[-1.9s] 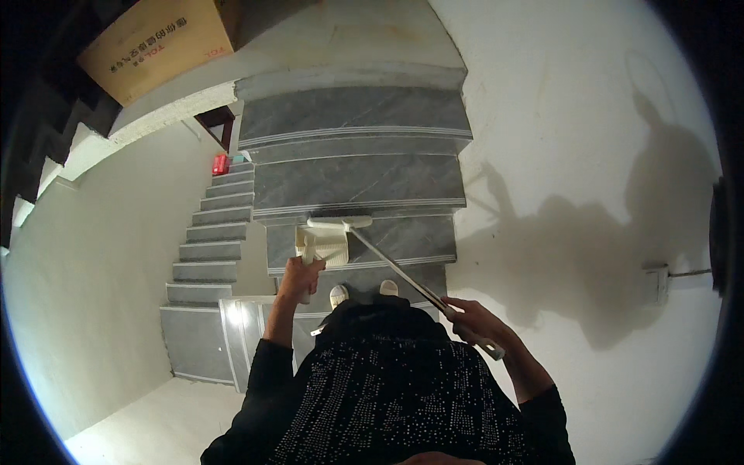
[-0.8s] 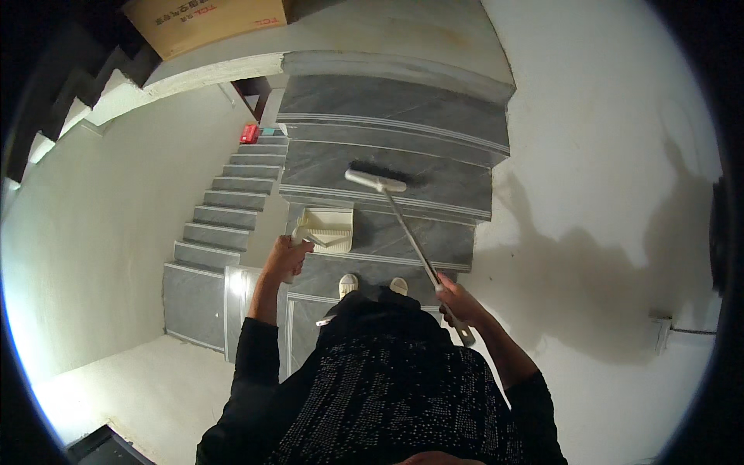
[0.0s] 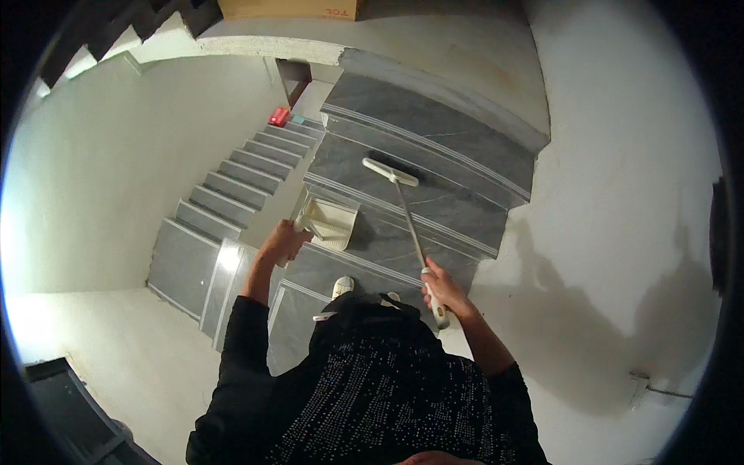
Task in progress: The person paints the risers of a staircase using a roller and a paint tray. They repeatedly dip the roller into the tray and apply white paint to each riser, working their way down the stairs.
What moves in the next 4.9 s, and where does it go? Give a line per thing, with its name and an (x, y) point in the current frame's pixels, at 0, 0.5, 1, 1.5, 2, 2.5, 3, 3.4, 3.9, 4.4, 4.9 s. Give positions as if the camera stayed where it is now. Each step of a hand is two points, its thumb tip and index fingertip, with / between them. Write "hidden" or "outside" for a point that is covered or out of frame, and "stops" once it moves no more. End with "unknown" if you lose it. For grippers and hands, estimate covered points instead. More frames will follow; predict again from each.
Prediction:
white broom with long metal handle: (413, 230) (404, 246) (378, 221) (366, 199) (389, 241) (410, 260) (412, 246) (378, 295) (373, 299) (378, 307) (362, 311)
cream long-handled dustpan: (327, 222) (316, 222) (308, 222) (308, 224) (313, 230) (326, 235) (330, 242) (305, 273) (299, 277) (309, 302) (296, 327)
left hand: (311, 237)/(307, 233) (302, 230)/(297, 231) (295, 225)/(290, 225) (295, 224)/(289, 227) (299, 222)/(294, 220) (302, 219)/(296, 220) (312, 227)/(302, 230) (309, 245)/(301, 245) (303, 253)/(301, 239) (275, 311)/(270, 319) (253, 352)/(250, 352)
right hand: (423, 278)/(427, 259) (457, 297)/(450, 278) (410, 263)/(408, 242) (394, 236)/(392, 217) (440, 286)/(433, 265) (448, 296)/(440, 276) (432, 295)/(432, 274) (413, 346)/(412, 324) (397, 341)/(398, 321) (406, 353)/(405, 335) (383, 345)/(384, 327)

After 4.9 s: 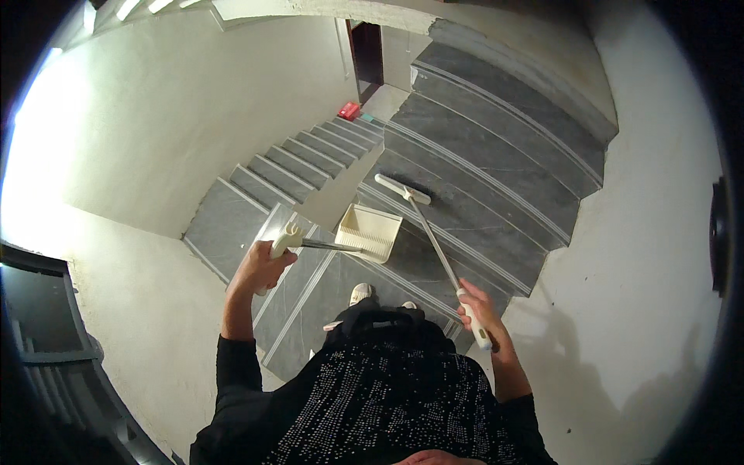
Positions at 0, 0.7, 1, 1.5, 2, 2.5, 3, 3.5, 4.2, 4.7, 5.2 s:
white broom with long metal handle: (439, 250) (408, 247) (404, 231) (392, 251) (414, 237) (414, 247) (410, 269) (406, 232) (423, 253) (430, 302) (457, 307)
cream long-handled dustpan: (363, 235) (336, 227) (338, 224) (331, 228) (342, 225) (332, 231) (345, 232) (350, 226) (351, 223) (382, 245) (430, 269)
left hand: (294, 257)/(289, 259) (323, 249)/(316, 248) (330, 242)/(322, 239) (336, 225)/(329, 225) (345, 230)/(343, 230) (353, 232)/(346, 231) (351, 233)/(343, 232) (348, 230)/(340, 232) (346, 234)/(334, 241) (370, 263)/(361, 267) (426, 285)/(416, 290)
right hand: (459, 297)/(461, 278) (435, 296)/(437, 277) (425, 279)/(430, 261) (432, 305)/(433, 285) (431, 285)/(437, 268) (455, 310)/(457, 290) (451, 330)/(453, 311) (414, 272)/(424, 256) (426, 303)/(435, 291) (439, 371)/(446, 351) (452, 361)/(455, 346)

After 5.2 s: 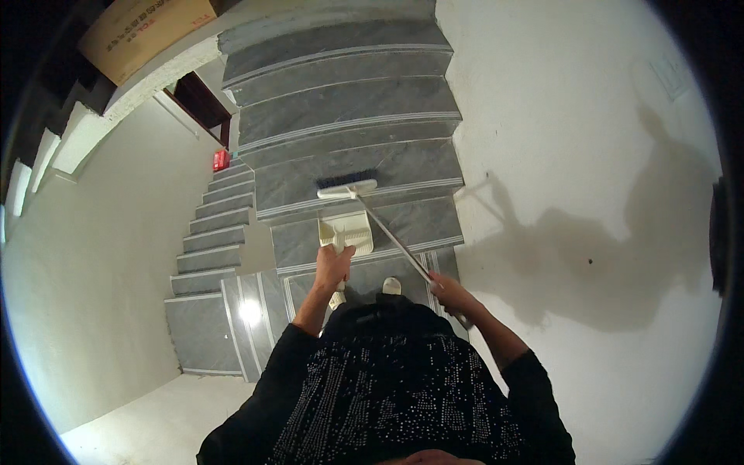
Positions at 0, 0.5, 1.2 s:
white broom with long metal handle: (398, 243) (409, 219) (439, 222)
cream long-handled dustpan: (344, 235) (357, 234) (387, 237)
left hand: (352, 249)/(349, 259) (354, 244)/(352, 252) (385, 252)/(382, 257)
right hand: (432, 287)/(426, 273) (432, 262)/(428, 248) (459, 264)/(454, 248)

